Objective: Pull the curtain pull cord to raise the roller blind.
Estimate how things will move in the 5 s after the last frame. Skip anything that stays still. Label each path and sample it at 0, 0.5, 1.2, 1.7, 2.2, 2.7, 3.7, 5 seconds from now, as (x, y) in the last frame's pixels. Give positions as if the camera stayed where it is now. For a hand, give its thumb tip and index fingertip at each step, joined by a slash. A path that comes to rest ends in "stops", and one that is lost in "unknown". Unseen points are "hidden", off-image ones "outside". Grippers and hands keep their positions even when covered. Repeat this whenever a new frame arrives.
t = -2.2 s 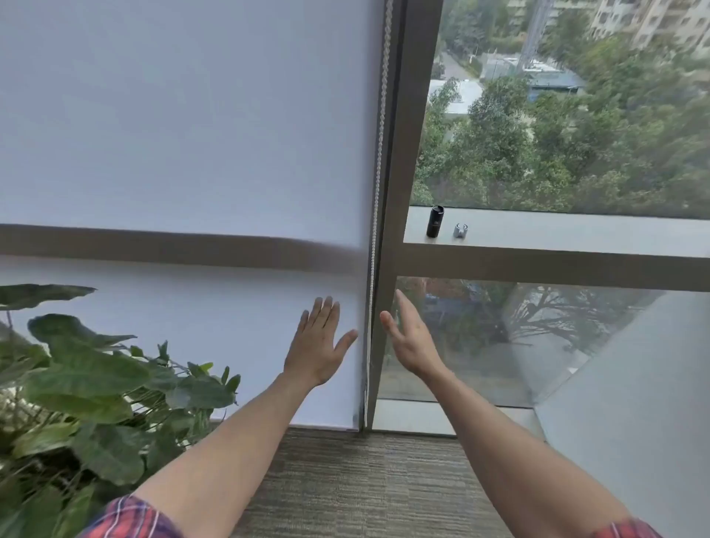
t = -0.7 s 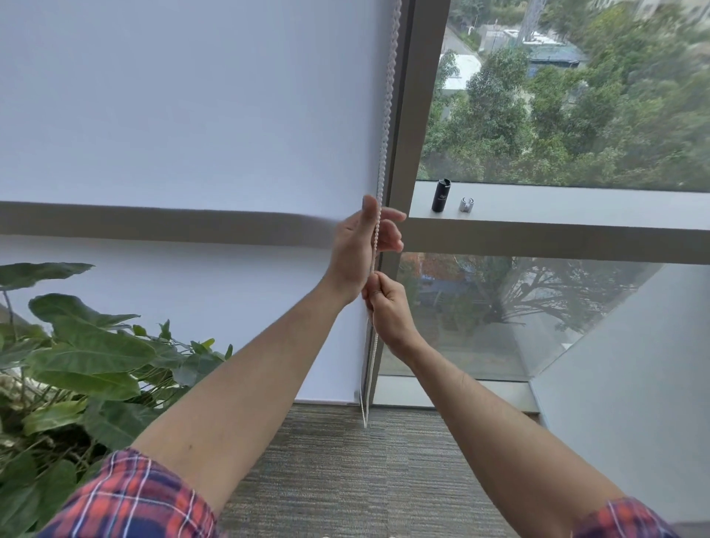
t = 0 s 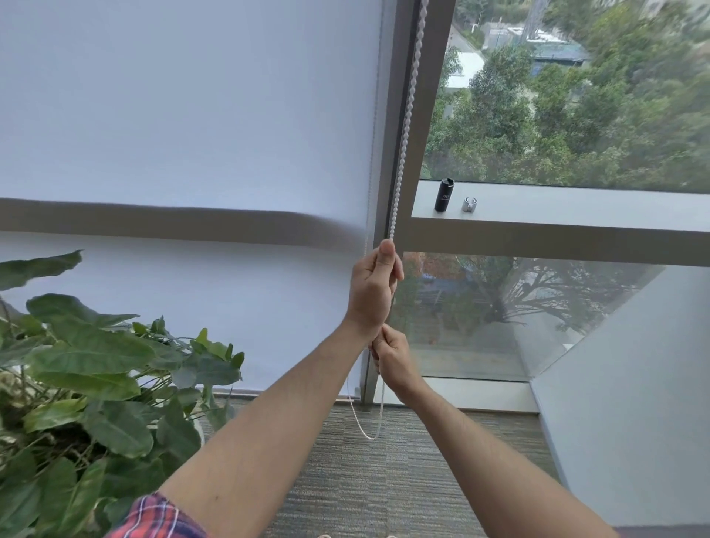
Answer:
white beaded pull cord: (393, 227) (389, 248) (407, 239) (391, 257) (397, 256) (389, 255) (391, 248) (392, 261)
left hand: (385, 240)/(399, 276) (382, 276)/(389, 311) (388, 333)/(391, 366) (377, 269)/(392, 272) (394, 278)/(406, 300) (378, 326)/(386, 344) (381, 263)/(401, 271) (383, 361)/(390, 381)
right hand: (371, 328)/(369, 347) (392, 312)/(387, 296) (402, 255)/(387, 273) (383, 304)/(373, 327) (378, 340)/(381, 356) (393, 269)/(369, 271) (377, 332)/(368, 354) (388, 288)/(380, 313)

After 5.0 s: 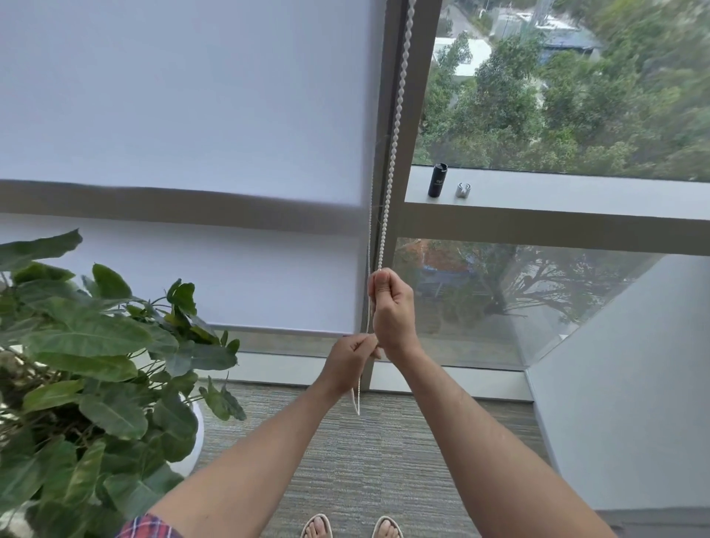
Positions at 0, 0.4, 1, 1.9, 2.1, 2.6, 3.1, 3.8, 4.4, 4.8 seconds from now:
white beaded pull cord: (383, 244) (375, 252) (368, 243) (374, 227) (375, 235) (377, 223) (370, 233) (365, 216) (374, 120) (371, 174)
white roller blind: (186, 164) (187, 154) (181, 144) (186, 137) (184, 124) (180, 107) (174, 102) (155, 73) outside outside
left hand: (374, 342)/(380, 361) (365, 283)/(387, 284) (368, 263)/(374, 303) (371, 330)/(377, 357) (357, 327)/(381, 321) (370, 242)/(388, 267) (359, 288)/(366, 312) (343, 257)/(367, 253) (368, 147)/(389, 174) (369, 205)/(386, 230)
right hand: (377, 270)/(369, 293) (369, 322)/(366, 339) (356, 324)/(346, 323) (370, 241)/(358, 262) (368, 271)/(361, 286) (364, 306)/(360, 324) (389, 244)/(369, 238) (360, 243)/(348, 260) (407, 176)/(371, 182) (387, 10)/(357, 41)

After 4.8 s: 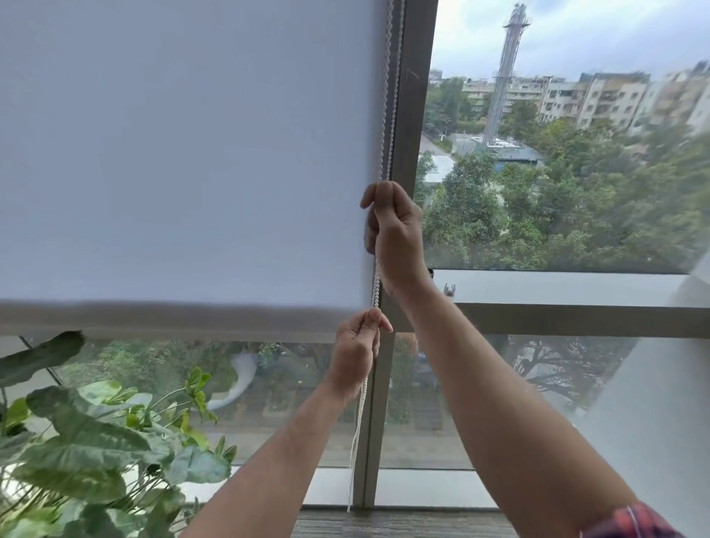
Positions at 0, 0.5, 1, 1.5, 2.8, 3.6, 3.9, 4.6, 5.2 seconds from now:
white beaded pull cord: (376, 288) (382, 239) (390, 175) (379, 255) (380, 178) (382, 118) outside (378, 102) (405, 81)
white roller blind: (189, 169) (188, 138) (185, 112) (177, 90) outside outside outside outside outside
left hand: (374, 310)/(390, 332) (350, 177)/(387, 190) (387, 192)/(402, 221) (377, 271)/(391, 295) (376, 217)/(391, 250) outside outside (364, 117)/(381, 179) outside
right hand: (383, 186)/(364, 205) (380, 258)/(371, 283) (414, 223)/(390, 231) (393, 125)/(372, 148) outside/(337, 17) (366, 147)/(355, 177) (466, 44)/(395, 46) outside (396, 130)/(385, 179)

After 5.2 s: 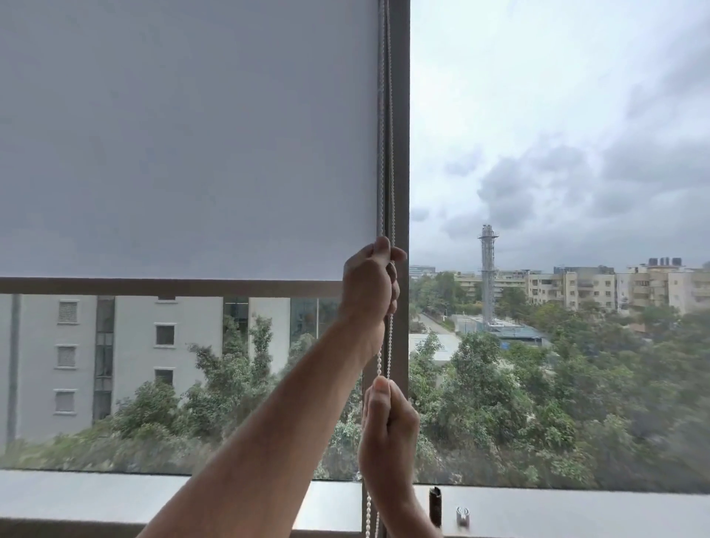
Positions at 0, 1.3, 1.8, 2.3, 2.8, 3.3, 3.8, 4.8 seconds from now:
white beaded pull cord: (382, 355) (392, 237) (399, 251) (401, 231) (396, 251) (391, 176) (384, 106) (346, 147)
white roller blind: (189, 146) (183, 85) (185, 28) outside outside outside outside outside
left hand: (383, 244)/(406, 261) (339, 280)/(371, 302) (385, 165)/(412, 179) (398, 280)/(426, 299) (338, 183)/(369, 219) (385, 80)/(414, 63) (382, 135)/(411, 157) (329, 43)/(339, 72)
right hand: (378, 384)/(372, 420) (393, 257)/(374, 280) (393, 266)/(380, 298) (401, 106)/(377, 118) (407, 129)/(384, 137) (389, 196)/(372, 225) (436, 113)/(378, 132) (342, 182)/(317, 212)

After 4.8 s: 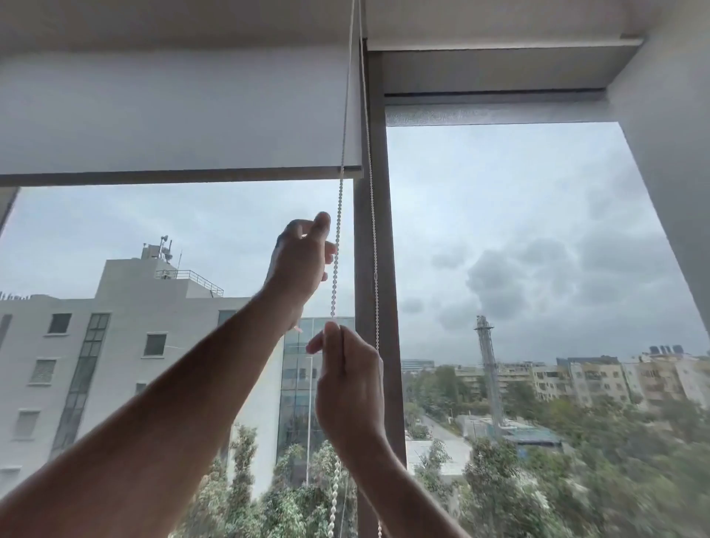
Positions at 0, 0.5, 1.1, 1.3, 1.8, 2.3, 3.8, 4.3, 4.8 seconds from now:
white beaded pull cord: (334, 294) (365, 322) (370, 291) (368, 285) (381, 249) (384, 273) (377, 220) (375, 181) (364, 222)
white roller blind: (180, 91) (178, 84) (187, 69) (187, 62) (165, 23) (155, 10) outside (169, 7) (180, 9)
left hand: (320, 211)/(328, 228) (350, 237)/(378, 238) (364, 307)/(385, 328) (361, 289)/(380, 314) (364, 195)/(368, 216) (365, 179)/(387, 206) (326, 229)/(346, 263) (372, 219)/(398, 202) (359, 247)/(390, 258)
right hand: (330, 324)/(306, 354) (376, 319)/(346, 350) (374, 209)/(351, 219) (382, 225)/(362, 208) (383, 289)/(366, 309) (388, 274)/(373, 305) (385, 246)/(367, 239) (386, 291)/(371, 282) (386, 217)/(374, 231)

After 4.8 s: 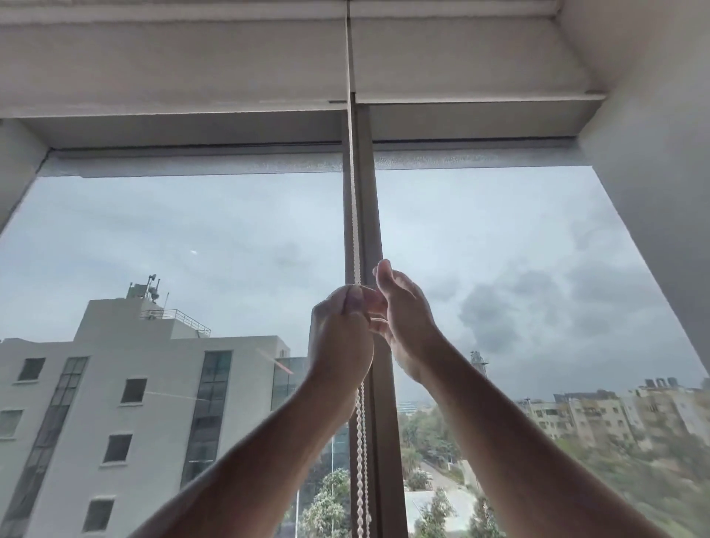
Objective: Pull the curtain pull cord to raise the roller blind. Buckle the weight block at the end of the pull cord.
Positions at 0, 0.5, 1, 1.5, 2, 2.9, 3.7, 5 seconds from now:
white beaded pull cord: (356, 266) (355, 329) (370, 286) (364, 239) (364, 319) (370, 504) outside outside
white roller blind: (174, 67) (162, 75) (185, 75) (172, 60) (200, 114) hidden hidden hidden
left hand: (351, 292)/(384, 303) (359, 342)/(370, 376) (343, 268)/(359, 293) (361, 278)/(381, 267) (346, 333)/(364, 336) (381, 533)/outside outside outside
right hand: (378, 261)/(366, 274) (362, 270)/(330, 260) (372, 305)/(351, 323) (372, 332)/(358, 363) (352, 394)/(343, 392) outside outside outside

